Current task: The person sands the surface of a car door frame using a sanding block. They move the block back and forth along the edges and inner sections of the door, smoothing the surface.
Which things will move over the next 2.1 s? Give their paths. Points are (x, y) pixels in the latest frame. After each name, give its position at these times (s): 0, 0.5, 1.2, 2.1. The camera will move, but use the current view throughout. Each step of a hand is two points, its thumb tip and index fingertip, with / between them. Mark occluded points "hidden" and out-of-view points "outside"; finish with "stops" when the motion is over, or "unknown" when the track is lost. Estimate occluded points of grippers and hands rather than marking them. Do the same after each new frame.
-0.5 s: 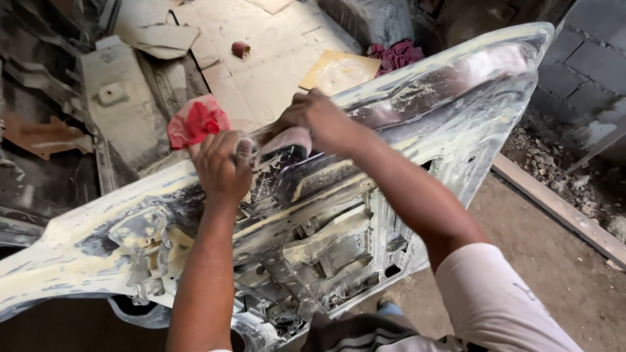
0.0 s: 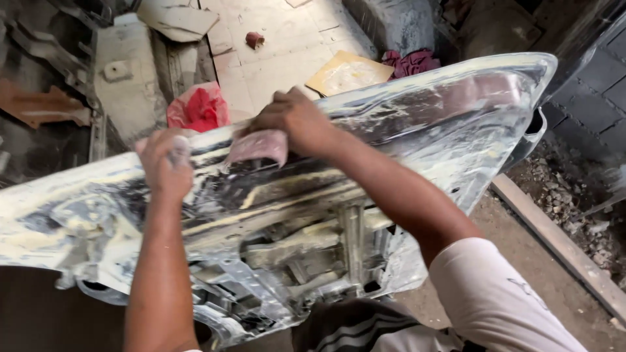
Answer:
pink sandpaper sheet: (259, 147) (465, 89) (413, 118) (499, 101)
left hand: (186, 145)/(186, 148) (288, 117)/(275, 120) (299, 111)/(286, 116) (300, 116)/(281, 123)
right hand: (267, 145)/(249, 136) (462, 84)/(441, 79) (415, 89)/(414, 90) (498, 79)/(487, 72)

